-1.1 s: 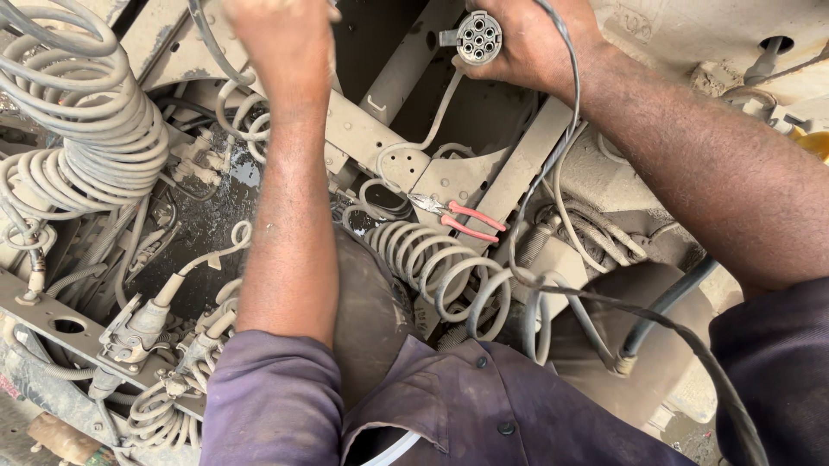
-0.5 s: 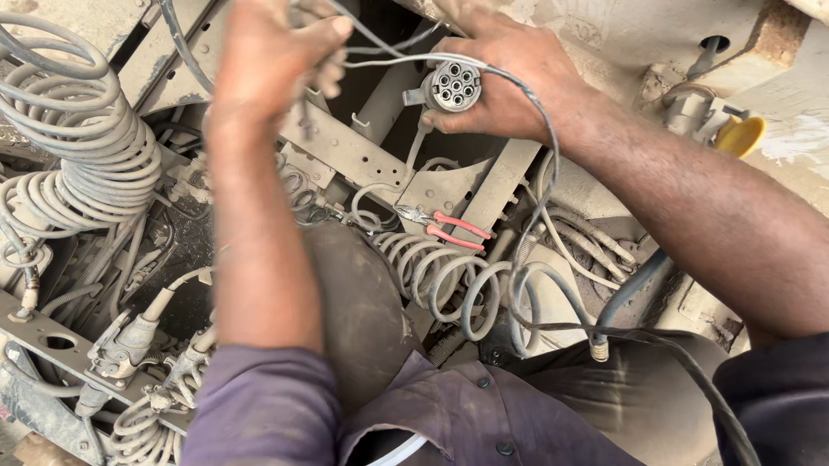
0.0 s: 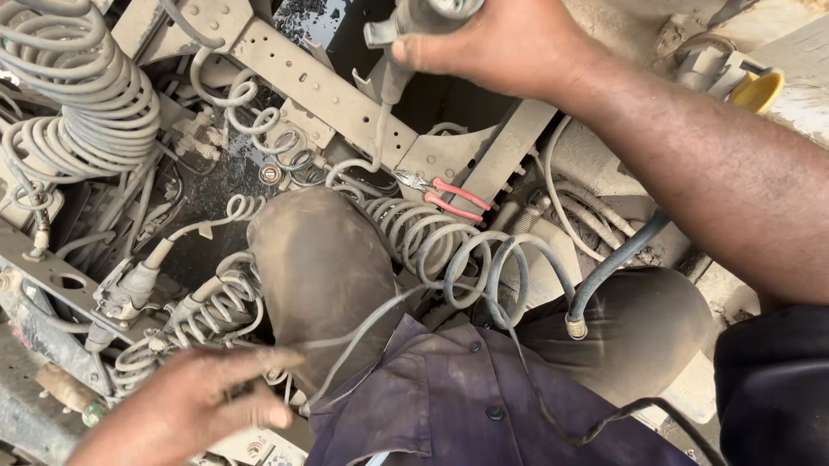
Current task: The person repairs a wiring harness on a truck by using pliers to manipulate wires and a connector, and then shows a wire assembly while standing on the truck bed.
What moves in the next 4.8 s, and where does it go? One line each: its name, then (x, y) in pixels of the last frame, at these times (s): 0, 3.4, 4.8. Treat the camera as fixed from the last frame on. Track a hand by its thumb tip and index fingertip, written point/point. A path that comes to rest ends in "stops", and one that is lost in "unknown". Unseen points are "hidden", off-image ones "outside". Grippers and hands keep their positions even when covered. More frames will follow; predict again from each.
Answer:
red-handled pliers: (440, 194) (609, 215) (395, 53)
grey seven-pin plug on coiled cable: (421, 19) (298, 36) outside
black cable with two thin leads: (525, 362) (446, 347) (446, 347)
left hand: (282, 401)/(292, 353) (304, 8)/(314, 27) outside/(323, 30)
right hand: (410, 58)/(428, 15) (602, 226)/(593, 204) (388, 84)/(407, 65)

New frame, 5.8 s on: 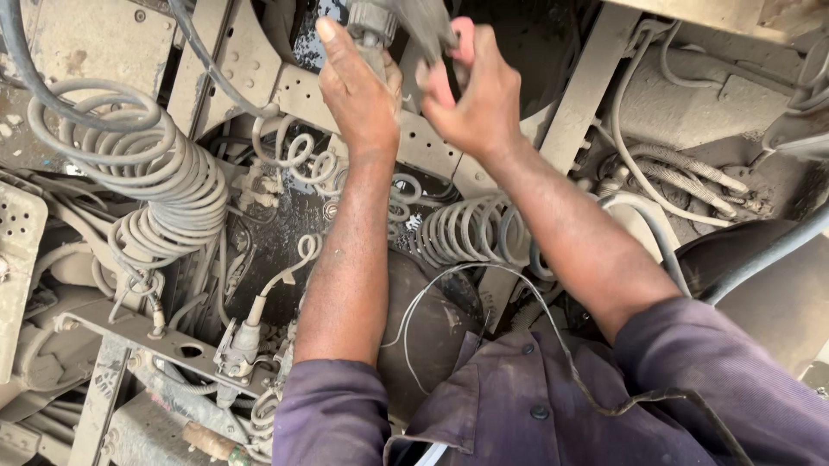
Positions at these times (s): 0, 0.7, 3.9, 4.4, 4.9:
red-handled pliers: (440, 49) (446, 72) (583, 156) (532, 169) (545, 173)
grey seven-pin plug on coiled cable: (370, 28) (372, 25) hidden hidden (371, 3)
left hand: (321, 35)/(374, 60) (316, 17)/(362, 63) unknown
right hand: (431, 74)/(456, 44) (451, 102)/(461, 75) (608, 187)/(597, 146) (539, 193)/(546, 147) outside

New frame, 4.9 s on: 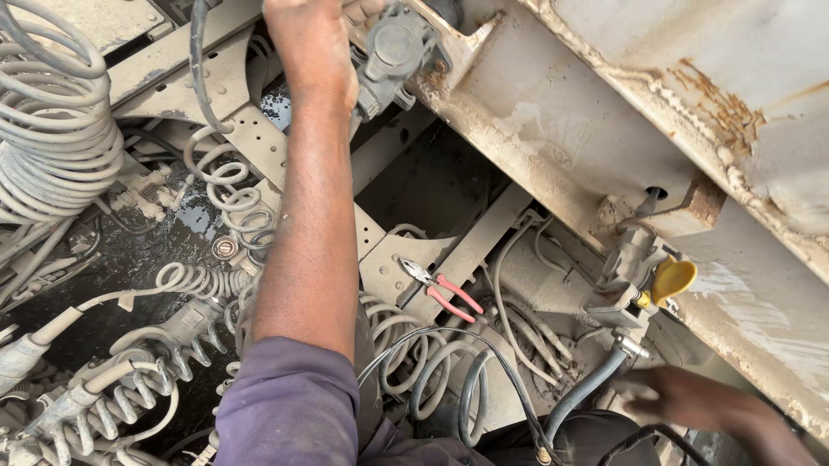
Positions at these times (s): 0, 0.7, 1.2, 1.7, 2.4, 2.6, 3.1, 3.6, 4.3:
strip of black electrical tape: hidden outside outside outside (379, 3) (381, 18) outside (342, 6) outside
bundle of colored wires: hidden outside outside outside outside outside outside (356, 7) outside
right hand: (627, 398)/(617, 381) outside outside outside (392, 64)/(387, 44) (402, 88)/(378, 53) (440, 33)/(421, 23) (370, 21)/outside outside

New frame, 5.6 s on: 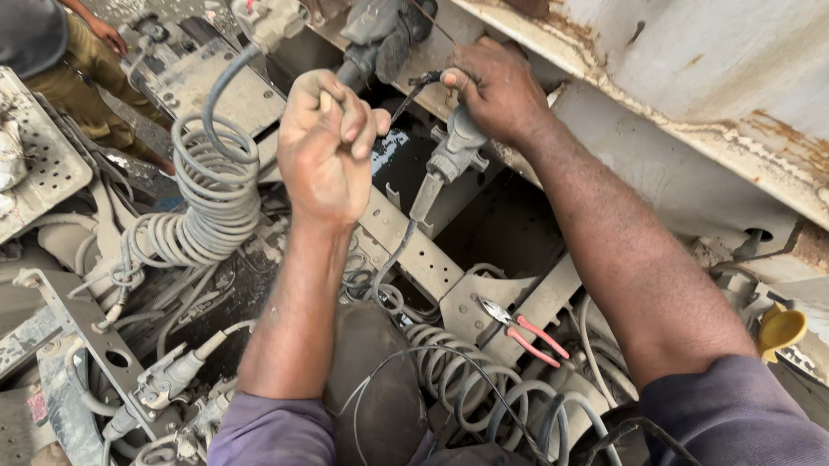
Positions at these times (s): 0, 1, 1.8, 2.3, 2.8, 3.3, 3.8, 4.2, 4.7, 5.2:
strip of black electrical tape: (408, 98) (411, 125) (397, 50) (325, 63) (313, 88) (463, 62) (462, 77) (406, 101) (395, 117) (383, 134)
bundle of colored wires: (430, 79) (424, 90) (422, 80) (422, 88) (422, 86) (434, 69) (440, 97) (440, 77) (431, 68) (441, 58)
left hand: (317, 93)/(326, 94) (378, 157)/(374, 162) outside/(251, 18) (175, 54)/(154, 82) (126, 112)/(117, 126) (424, 42)/(425, 21) (452, 76)/(446, 90) (417, 129)/(412, 131) (417, 112)/(392, 122) unknown
right hand: (440, 78)/(454, 76) (439, 79)/(458, 93) (443, 80)/(439, 73) (445, 82)/(435, 71) (461, 77)/(440, 50) (490, 70)/(467, 27) (480, 68)/(472, 61) (470, 78)/(465, 57) (470, 73)/(465, 63) (480, 67)/(476, 46)

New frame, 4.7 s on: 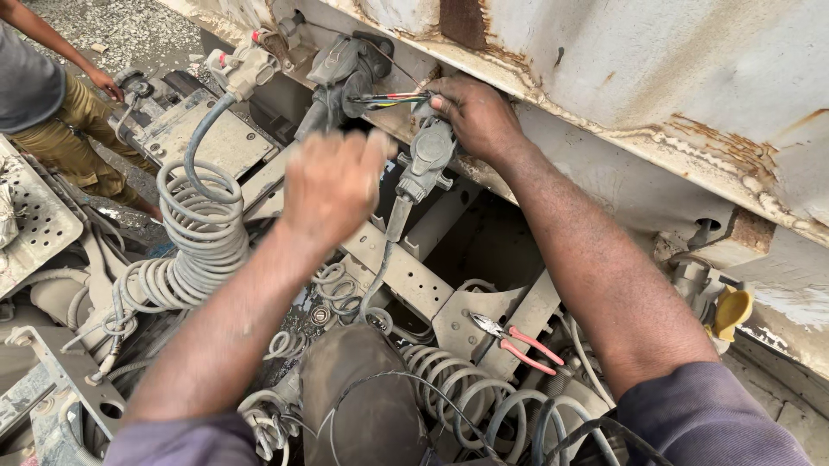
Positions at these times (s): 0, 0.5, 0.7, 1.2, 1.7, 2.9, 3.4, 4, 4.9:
strip of black electrical tape: (364, 148) (354, 164) (350, 170) (417, 112) outside hidden hidden hidden hidden
bundle of colored wires: (395, 101) (404, 91) (407, 130) (408, 81) (423, 104) (445, 92) stops
right hand: (431, 102)/(426, 93) (440, 96)/(434, 77) (443, 110)/(426, 92) (448, 92)/(446, 77) (460, 88)/(465, 81) (524, 101)/(517, 86) (513, 123)/(510, 104) (518, 132)/(520, 117) (560, 134)/(562, 130)

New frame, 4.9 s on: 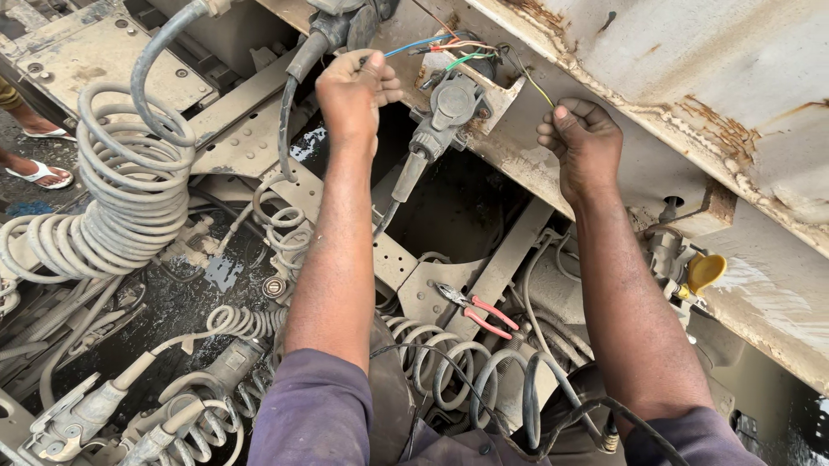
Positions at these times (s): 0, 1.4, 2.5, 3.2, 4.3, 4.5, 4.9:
left hand: (378, 52)/(383, 54) (382, 63)/(376, 49) (491, 104)/(482, 70) (474, 84)/(470, 62) (436, 59)/(423, 32) (470, 85)/(410, 19) (468, 95)/(388, 35)
right hand: (558, 108)/(557, 105) (575, 105)/(552, 109) (546, 146)/(549, 157) (574, 138)/(571, 114) (576, 133)/(578, 117) stops

